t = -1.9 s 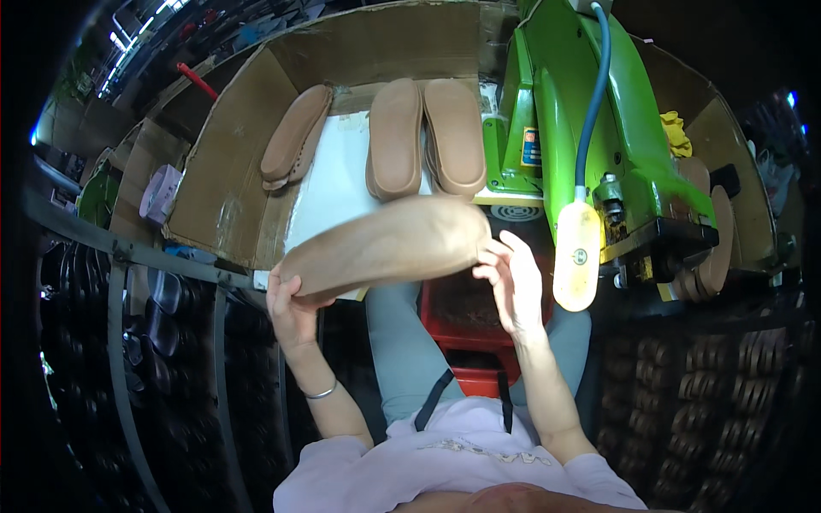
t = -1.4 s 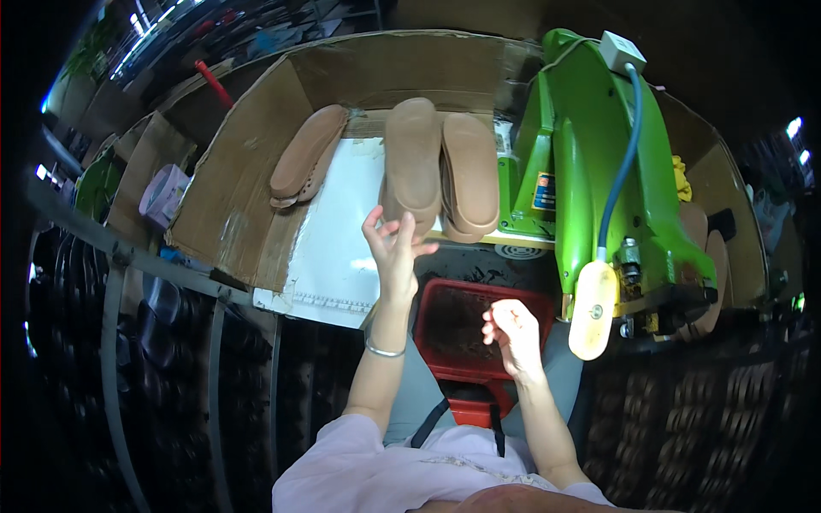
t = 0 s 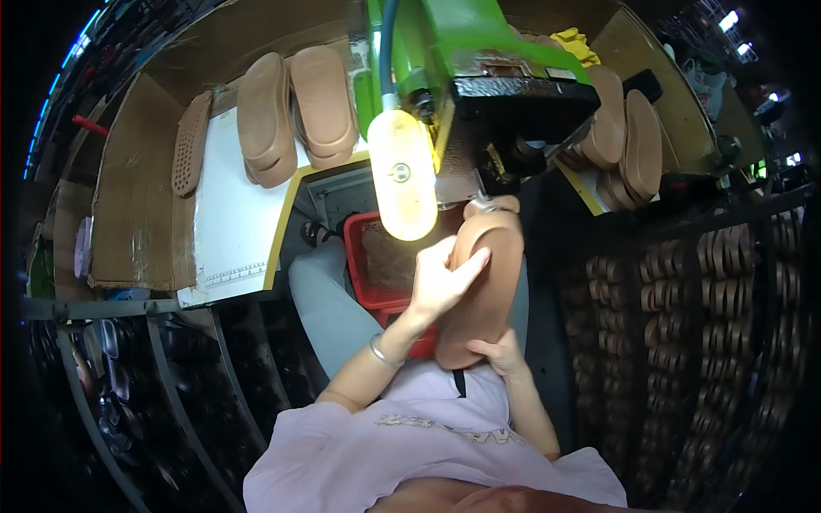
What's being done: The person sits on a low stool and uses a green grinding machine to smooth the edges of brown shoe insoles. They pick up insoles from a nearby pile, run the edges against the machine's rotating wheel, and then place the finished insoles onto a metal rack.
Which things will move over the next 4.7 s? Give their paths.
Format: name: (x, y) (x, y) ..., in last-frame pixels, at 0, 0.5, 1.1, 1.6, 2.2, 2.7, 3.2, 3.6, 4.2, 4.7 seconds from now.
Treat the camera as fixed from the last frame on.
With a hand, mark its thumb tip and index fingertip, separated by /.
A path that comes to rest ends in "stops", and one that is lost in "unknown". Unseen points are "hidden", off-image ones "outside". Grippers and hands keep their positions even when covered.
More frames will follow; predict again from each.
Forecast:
brown insole: (482, 289) (472, 288) (509, 244) (417, 255) (410, 262) (411, 275) (452, 283) (464, 288) (516, 242) (410, 253)
left hand: (481, 254)/(472, 251) (434, 256)/(434, 240) (435, 261)/(429, 232) (341, 284)/(339, 262) (337, 303)/(336, 277) (363, 324)/(393, 295) (445, 251)/(444, 240) (432, 268)/(432, 249) (445, 243)/(447, 228) (345, 265)/(343, 248)
right hand: (468, 344)/(471, 316) (488, 357)/(493, 330) (593, 247)/(606, 234) (515, 234)/(535, 216) (505, 230)/(523, 211) (439, 228)/(452, 198) (453, 314)/(458, 287) (503, 352)/(506, 333) (599, 217)/(603, 198) (520, 212)/(520, 191)

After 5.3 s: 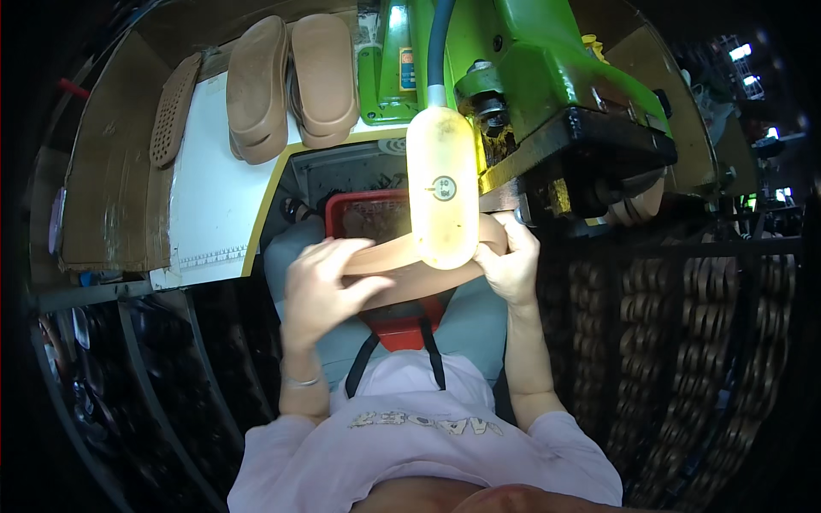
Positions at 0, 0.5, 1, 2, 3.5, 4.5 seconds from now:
brown insole: (410, 267) (422, 288) (436, 289) (479, 292) (476, 281) (469, 278)
left hand: (383, 282)/(369, 251) (420, 272)/(406, 256) (447, 254)/(444, 233) (443, 265)/(432, 243) (443, 267)/(438, 240) (382, 245)/(380, 218)
right hand: (461, 244)/(476, 217) (454, 244)/(468, 221) (490, 243)/(511, 226) (512, 343)/(517, 333) (513, 317)/(520, 305) (541, 307)/(550, 294)

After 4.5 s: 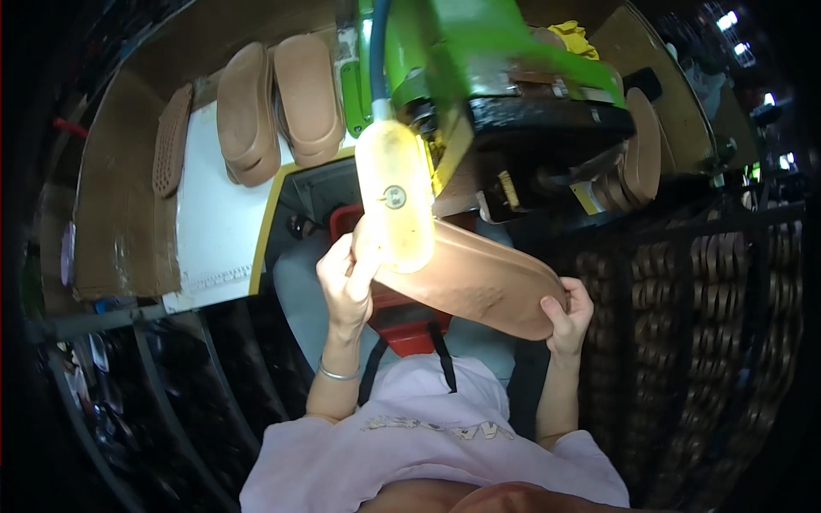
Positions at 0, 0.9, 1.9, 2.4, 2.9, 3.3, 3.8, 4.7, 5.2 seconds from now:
brown insole: (464, 277) (503, 245) (530, 143) (562, 85) (562, 85) hidden hidden hidden hidden
brown insole: (172, 140) (172, 140) (176, 235) (327, 313) (464, 315) (465, 300) (478, 298) (518, 239) (459, 254)
left hand: (375, 253)/(371, 227) (370, 284)/(368, 273) (166, 285)/(173, 273) (249, 346)/(260, 325) (437, 271)/(431, 268) (464, 245)/(457, 236) (424, 248)/(428, 239) (446, 253)/(441, 238) (383, 264)/(379, 241)
right hand: (543, 299)/(551, 285) (504, 281)/(524, 253) (541, 194)/(553, 158) (482, 128)/(504, 104) (496, 353)/(493, 331) (468, 358)/(465, 334) (512, 367)/(527, 343) (606, 214)/(615, 201) (564, 193)/(570, 181)

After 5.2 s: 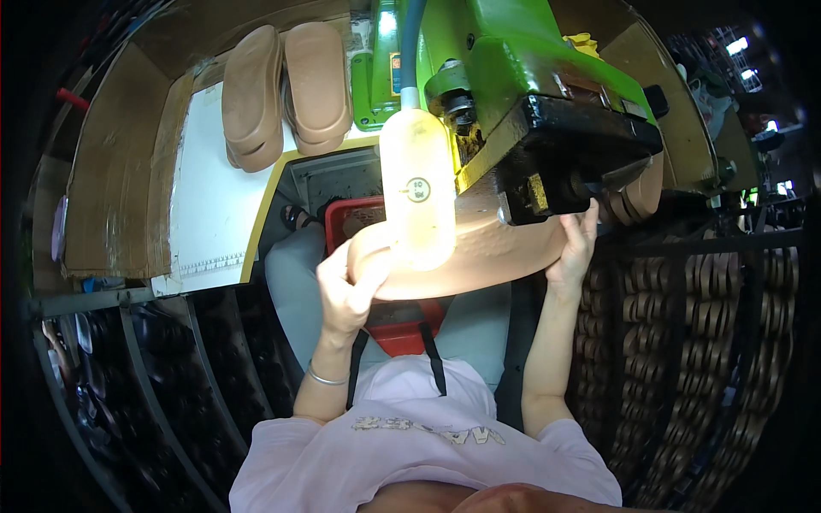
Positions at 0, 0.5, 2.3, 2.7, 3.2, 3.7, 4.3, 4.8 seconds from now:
brown insole: (462, 256) (392, 284) (455, 295) (497, 279) (502, 262) (422, 275) (443, 263) (406, 275)
left hand: (384, 261)/(381, 237) (309, 309)/(309, 287) (394, 263)/(400, 234) (452, 246)/(444, 216) (426, 260)/(425, 249) (331, 286)/(334, 270) (410, 259)/(392, 240) (366, 243)/(348, 240)
right hand: (570, 205)/(576, 193) (477, 234)/(495, 209) (500, 340)/(506, 322) (542, 328)/(547, 313) (594, 252)/(591, 241) (521, 222)/(522, 206) (525, 232)/(525, 218) (497, 234)/(491, 226)

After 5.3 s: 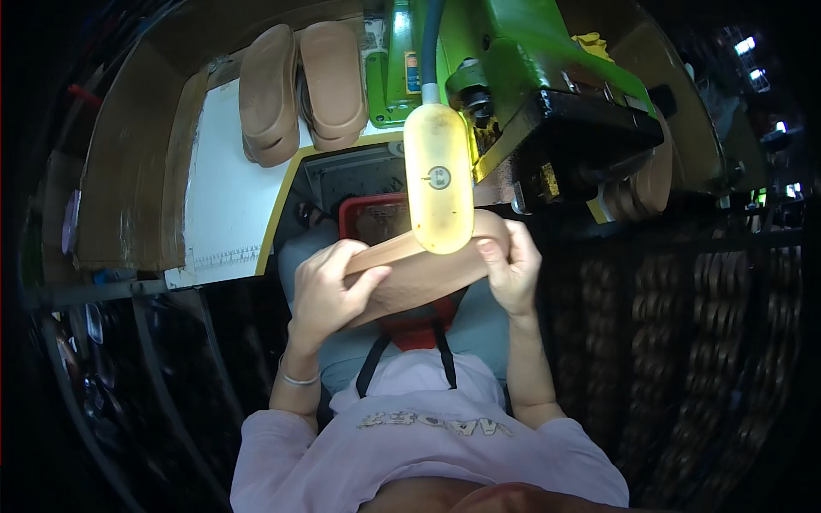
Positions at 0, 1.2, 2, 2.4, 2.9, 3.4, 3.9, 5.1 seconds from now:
brown insole: (417, 269) (442, 286) (465, 281) (476, 294) (464, 284) (466, 278) (460, 280) (329, 250)
left hand: (386, 268)/(368, 256) (461, 257)/(455, 232) (439, 257)/(429, 225) (472, 240)/(466, 225) (414, 254)/(395, 210) (460, 274)/(449, 240) (435, 310)/(435, 274) (204, 289)/(236, 262)
right hand: (483, 240)/(489, 223) (478, 252)/(492, 230) (512, 324)/(516, 314) (476, 369)/(478, 351) (531, 328)/(529, 318) (509, 343)/(508, 329) (534, 254)/(537, 238) (421, 274)/(408, 257)

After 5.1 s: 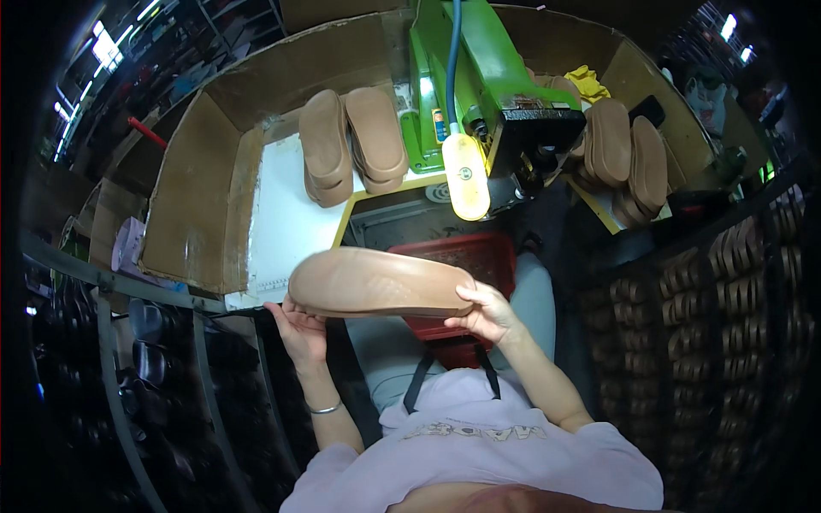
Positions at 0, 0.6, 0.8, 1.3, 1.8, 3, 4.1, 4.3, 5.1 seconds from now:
brown insole: hidden (560, 115) (560, 115) (560, 115) (560, 115) (560, 115) (562, 117) (566, 144) (514, 317)
brown insole: (380, 283) (404, 124) (359, 119) stops
double stack of brown insoles: (626, 156) (626, 156) (626, 156) (626, 156) (626, 156) (635, 190) (628, 172) stops
left hand: (273, 300)/(303, 281) (343, 287)/(331, 279) (327, 282)/(315, 277) (351, 275)/(329, 272) (562, 176)/(554, 179) (606, 203)/(588, 207) (565, 155)/(558, 162) (561, 216)/(551, 205) (462, 335)/(460, 317)
right hand: (463, 286)/(451, 275) (382, 160)/(375, 165) (384, 243)/(378, 244) (557, 298)/(552, 297) (637, 249)/(631, 244) (665, 225)/(648, 223) (671, 234)/(678, 237) (639, 233)/(639, 225) (572, 324)/(584, 294)

